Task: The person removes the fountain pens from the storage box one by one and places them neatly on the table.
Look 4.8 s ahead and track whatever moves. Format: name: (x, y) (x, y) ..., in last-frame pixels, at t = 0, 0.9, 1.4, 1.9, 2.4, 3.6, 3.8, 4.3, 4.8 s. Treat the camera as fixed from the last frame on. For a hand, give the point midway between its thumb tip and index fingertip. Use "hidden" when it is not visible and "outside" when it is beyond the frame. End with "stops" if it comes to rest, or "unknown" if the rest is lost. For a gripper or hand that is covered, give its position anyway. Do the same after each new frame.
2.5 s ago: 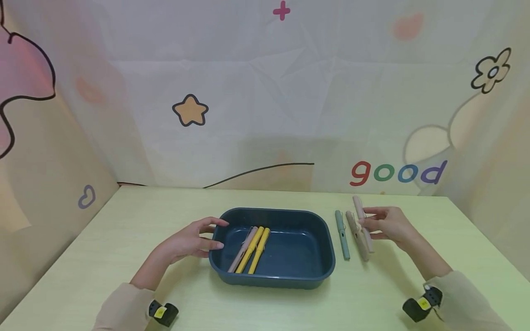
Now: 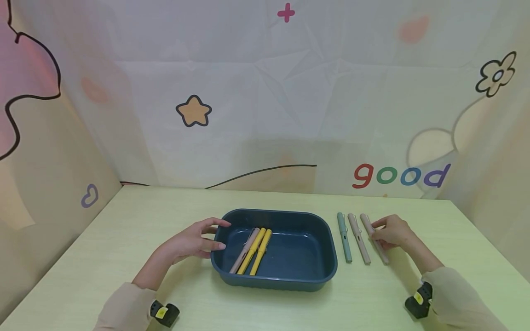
right hand: (368, 230) (369, 228) (372, 227) (368, 216) (346, 211) (288, 225) (284, 229) (276, 238) (272, 240)

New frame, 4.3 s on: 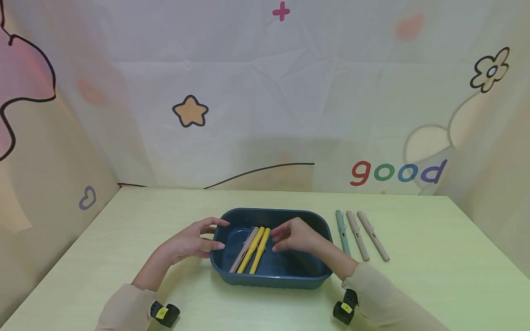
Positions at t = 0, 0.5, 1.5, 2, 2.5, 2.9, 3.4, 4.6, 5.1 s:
yellow fountain pen: (260, 250) (260, 250) (261, 254) (269, 254) (277, 252) (282, 248) (289, 239) (313, 220) (337, 214)
right hand: (274, 237) (271, 239) (265, 246) (269, 247) (276, 240) (279, 237) (285, 226) (306, 206) (330, 201)

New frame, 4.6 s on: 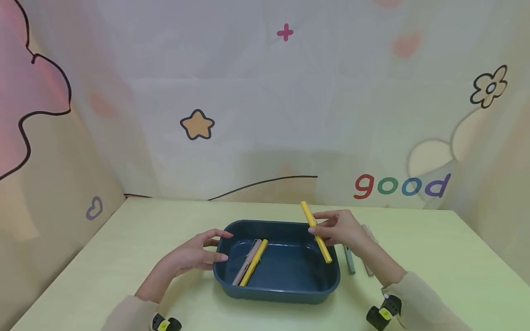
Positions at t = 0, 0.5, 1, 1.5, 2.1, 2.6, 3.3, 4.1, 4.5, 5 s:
yellow fountain pen: (316, 232) (340, 223) (365, 223) (383, 229) (393, 232) (392, 236) (392, 244) stops
right hand: (310, 218) (333, 212) (357, 213) (371, 217) (378, 222) (381, 228) (382, 234) (384, 235) stops

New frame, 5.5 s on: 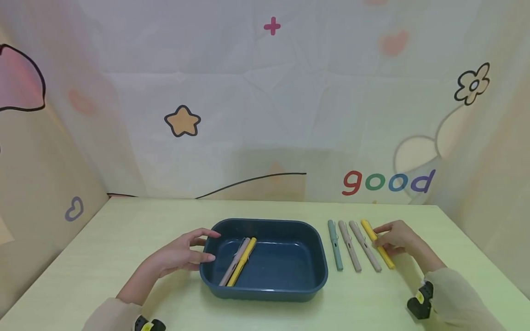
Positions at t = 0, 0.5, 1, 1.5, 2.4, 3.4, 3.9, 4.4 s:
right hand: (370, 234) (372, 229) (360, 216) (324, 215) (264, 238) (253, 252) (248, 251) (248, 256)

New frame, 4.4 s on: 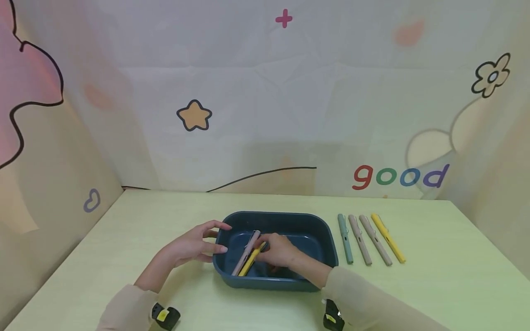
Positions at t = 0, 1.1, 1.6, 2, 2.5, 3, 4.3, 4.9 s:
yellow fountain pen: (254, 255) (282, 254) (290, 252) (293, 250) (297, 243) (302, 238) (334, 220) (360, 217)
right hand: (259, 248) (280, 239) (285, 241) (288, 238) (291, 230) (297, 223) (327, 207) (351, 204)

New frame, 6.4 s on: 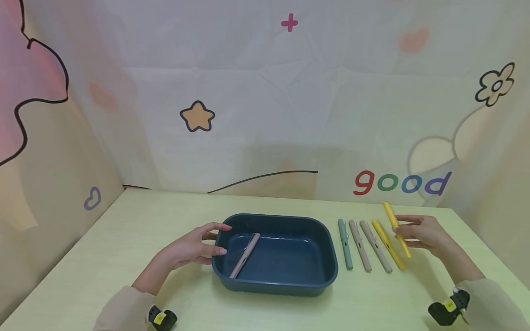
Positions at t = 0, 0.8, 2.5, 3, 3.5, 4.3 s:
yellow fountain pen: (397, 230) (403, 237) (401, 244) stops
right hand: (388, 220) (395, 226) (392, 236) (394, 237) unknown

